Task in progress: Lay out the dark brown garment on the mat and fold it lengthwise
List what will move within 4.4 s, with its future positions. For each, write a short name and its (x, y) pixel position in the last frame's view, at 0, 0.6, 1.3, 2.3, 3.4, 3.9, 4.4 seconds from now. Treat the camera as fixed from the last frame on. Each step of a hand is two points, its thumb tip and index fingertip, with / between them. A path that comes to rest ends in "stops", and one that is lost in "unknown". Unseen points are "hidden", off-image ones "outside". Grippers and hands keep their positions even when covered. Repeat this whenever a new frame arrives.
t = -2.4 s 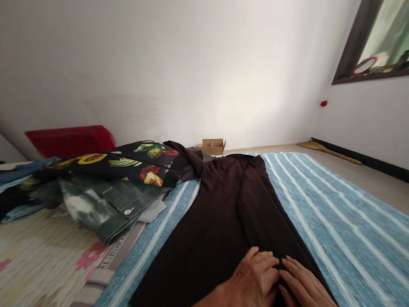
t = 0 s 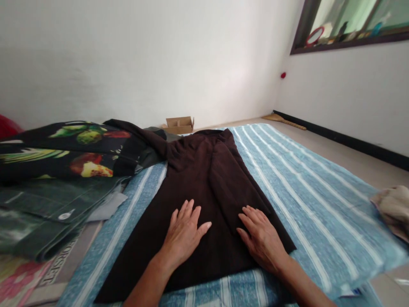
left hand: (207, 223)/(200, 208) (219, 199)/(207, 185) unknown

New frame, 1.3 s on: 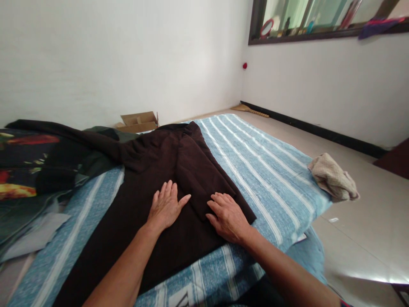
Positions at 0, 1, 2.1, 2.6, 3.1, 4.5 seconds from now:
dark brown long-sleeved garment: (169, 192) (169, 192) (169, 192) (169, 192) (169, 192) (156, 169)

